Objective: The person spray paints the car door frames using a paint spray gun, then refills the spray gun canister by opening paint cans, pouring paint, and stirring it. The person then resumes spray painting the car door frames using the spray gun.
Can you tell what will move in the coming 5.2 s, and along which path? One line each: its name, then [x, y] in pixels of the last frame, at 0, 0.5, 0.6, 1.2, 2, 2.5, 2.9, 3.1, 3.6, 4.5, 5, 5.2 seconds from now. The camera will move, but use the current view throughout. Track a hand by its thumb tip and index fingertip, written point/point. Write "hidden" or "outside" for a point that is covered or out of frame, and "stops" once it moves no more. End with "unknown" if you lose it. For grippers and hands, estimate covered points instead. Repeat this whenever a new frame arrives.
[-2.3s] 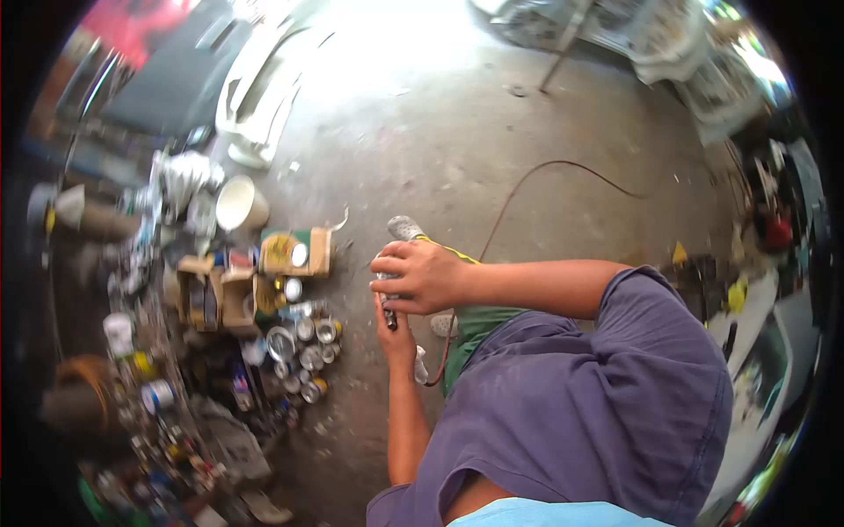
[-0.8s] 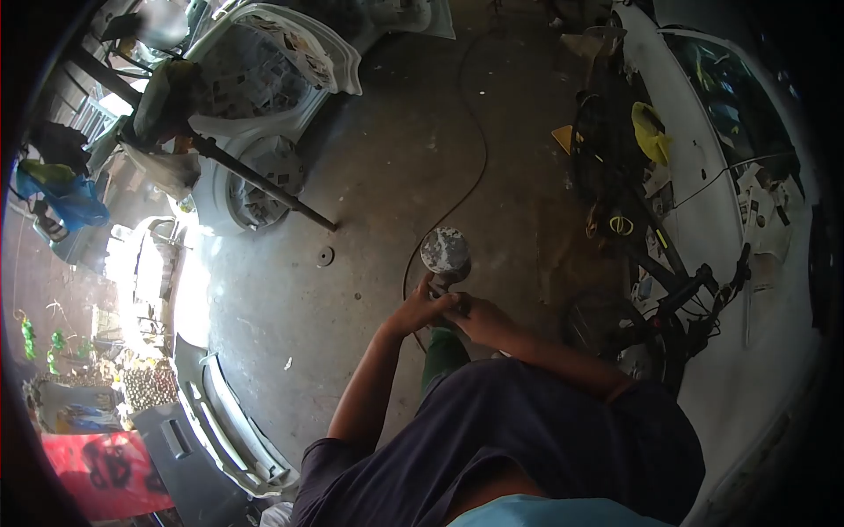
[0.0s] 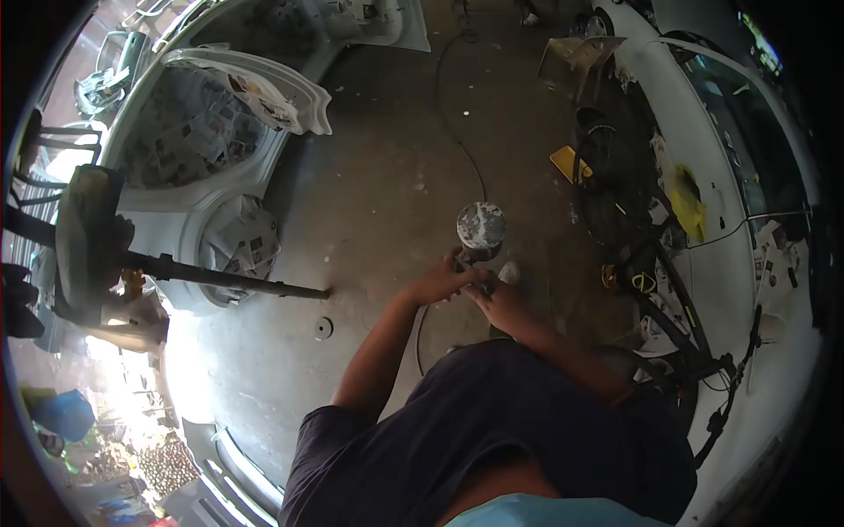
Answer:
metal paint spray gun with cup: [477, 242] [462, 111] [460, 98] [426, 40] [388, 7] [383, 15] [354, 28] [346, 46] [342, 82] [341, 87] [321, 84] [302, 87]
red air hose: [475, 169] [454, 64] [450, 56] [415, 13] [413, 1] [406, 1] [393, 28] [368, 52] [366, 83] [363, 84] [345, 79] [329, 83]
left hand: [484, 275]/[460, 250] [472, 118]/[447, 125] [470, 106]/[443, 115] [429, 39]/[414, 54] [375, 3]/outside outside [355, 37]/[351, 40] [359, 56]/[358, 58] [358, 87]/[360, 87] [354, 90]/[355, 89] [337, 87]/[339, 87] [319, 93]/[318, 92]
right hand: [469, 291]/[476, 279] [465, 142]/[468, 139] [463, 125]/[464, 122] [424, 54]/[428, 55] [401, 19]/[396, 22] [392, 15]/[386, 19] [355, 33]/[357, 38] [340, 51]/[344, 55] [339, 85]/[344, 87] [340, 90]/[344, 90] [318, 84]/[323, 87] [300, 89]/[305, 91]

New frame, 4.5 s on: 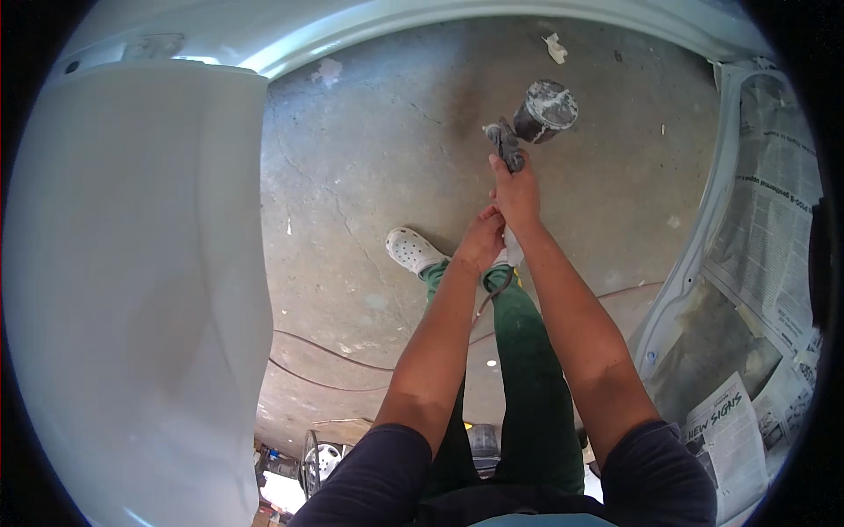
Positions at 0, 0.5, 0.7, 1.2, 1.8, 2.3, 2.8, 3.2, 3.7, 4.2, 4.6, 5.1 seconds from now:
metal paint spray gun with cup: [525, 129] [487, 94] [396, 31] hidden outside hidden hidden hidden hidden hidden hidden hidden
red air hose: [488, 300] [459, 318] [411, 281] [240, 461] [437, 307] [408, 358] [307, 526] [407, 426] [304, 499] hidden hidden hidden
left hand: [504, 207]/[509, 203] [466, 208]/[478, 195] [384, 173]/[393, 160] [161, 298]/[168, 224] [391, 357]/[385, 335] [379, 428]/[380, 390] [373, 420]/[378, 390] [379, 434]/[384, 412] [370, 444]/[364, 406] [565, 412]/[579, 371] outside unknown
right hand: [492, 158]/[503, 159] [441, 131]/[453, 137] [338, 80]/[361, 96] unknown

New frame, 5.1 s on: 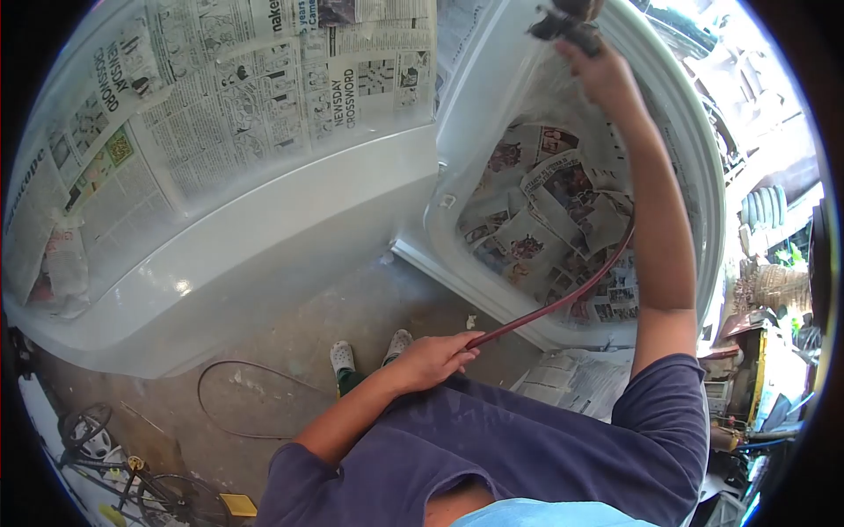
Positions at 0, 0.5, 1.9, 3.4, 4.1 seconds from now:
metal paint spray gun with cup: [571, 21] [580, 65] [626, 28] [548, 173] [456, 299]
red air hose: [567, 300] [554, 320] [539, 277] [482, 331] [414, 358]
left hand: [472, 355]/[480, 334] [463, 364]/[472, 345] [427, 356]/[436, 339] [386, 385]/[380, 382] [369, 388]/[362, 395]
right hand: [557, 43]/[572, 45] [567, 94]/[583, 86] [590, 25]/[607, 32] [534, 183]/[532, 180] [443, 300]/[447, 298]

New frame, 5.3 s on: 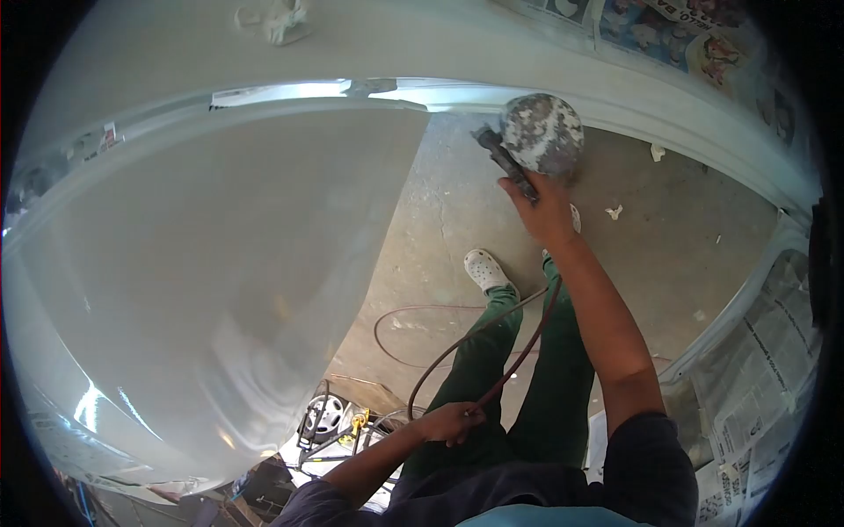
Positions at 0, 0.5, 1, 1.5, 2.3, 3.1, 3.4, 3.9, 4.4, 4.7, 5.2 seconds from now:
metal paint spray gun with cup: [525, 148] [559, 157] [722, 247] [522, 172] [618, 26] outside [301, 516] [274, 479] [214, 428] [188, 403] [195, 351]
red air hose: [530, 343] [524, 361] [570, 368] [520, 389] [517, 449] [382, 506] [352, 503] [301, 486] [239, 445] [215, 420] [216, 381]
left hand: [483, 418]/[482, 421] [475, 424]/[473, 426] [478, 419]/[474, 420] [481, 426]/[476, 426] [450, 462]/[440, 445] [412, 469]/[412, 460] [364, 475]/[361, 471] [283, 459]/[280, 456] [224, 427]/[218, 422] [195, 404]/[191, 399] [203, 347]/[203, 342]
right hand: [503, 183]/[512, 174] [529, 190]/[543, 170] [691, 243]/[703, 240] [499, 214]/[515, 201] [533, 97]/[559, 117] outside [320, 525]/[309, 519] [287, 489]/[281, 483] [229, 440]/[221, 432] [199, 406]/[194, 396] [197, 347]/[203, 340]

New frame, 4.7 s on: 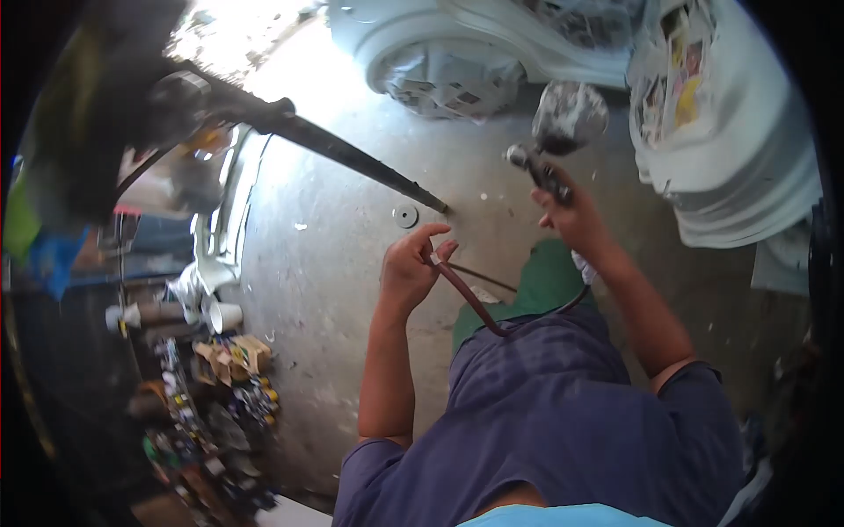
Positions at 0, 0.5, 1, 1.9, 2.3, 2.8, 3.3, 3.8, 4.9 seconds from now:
metal paint spray gun with cup: [554, 145] [583, 99] [613, 53] [635, 20] outside outside [626, 41] outside outside
red air hose: [481, 311] [508, 219] [568, 102] [555, 39] [535, 4] [516, 15] [529, 47] [524, 10] hidden
left hand: [453, 243]/[442, 229] [478, 176]/[472, 175] [521, 106]/[522, 111] [508, 40]/[506, 48] [492, 29]/[491, 37] [486, 32]/[483, 40] [505, 49]/[503, 59] [490, 20]/[491, 29] outside
right hand: [533, 195]/[536, 166] [558, 114]/[569, 112] [596, 59]/[606, 61] [619, 26]/[631, 30] outside [616, 6]/[632, 9] [613, 46]/[619, 50] outside outside

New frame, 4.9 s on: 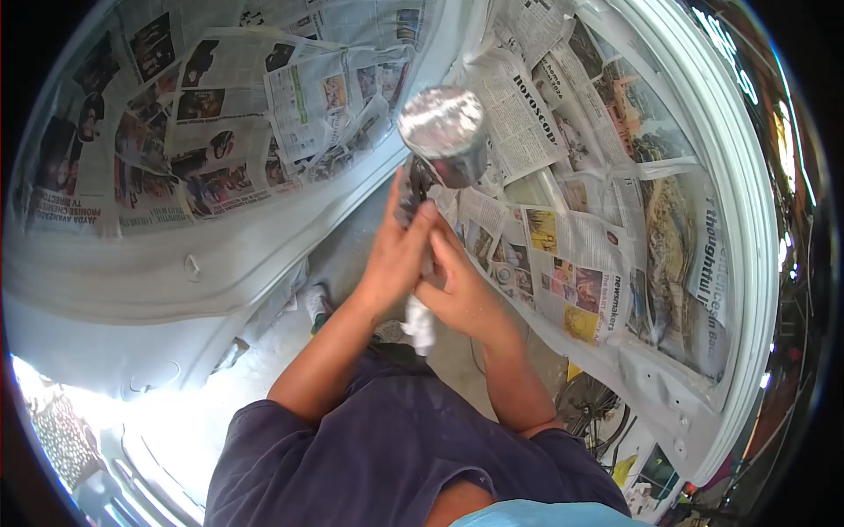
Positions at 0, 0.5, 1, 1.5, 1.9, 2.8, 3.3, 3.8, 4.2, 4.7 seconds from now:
metal paint spray gun with cup: [435, 158] [401, 6] [408, 14] outside outside [403, 12] outside [713, 402] outside outside
red air hose: hidden [395, 256] [418, 235] [380, 191] [363, 191] [402, 256] [403, 268] [432, 402] [423, 465] [441, 521]
left hand: [433, 210]/[409, 180] [404, 29]/[402, 37] [409, 26]/[417, 38] outside unknown
right hand: [416, 280]/[432, 216] [389, 332]/[392, 337] [401, 329]/[400, 335] [378, 314]/[384, 319] [381, 305]/[386, 311] [424, 352]/[427, 358] [388, 355]/[391, 358] [400, 388]/[402, 391] [504, 452]/[529, 443] [562, 525]/[610, 516]

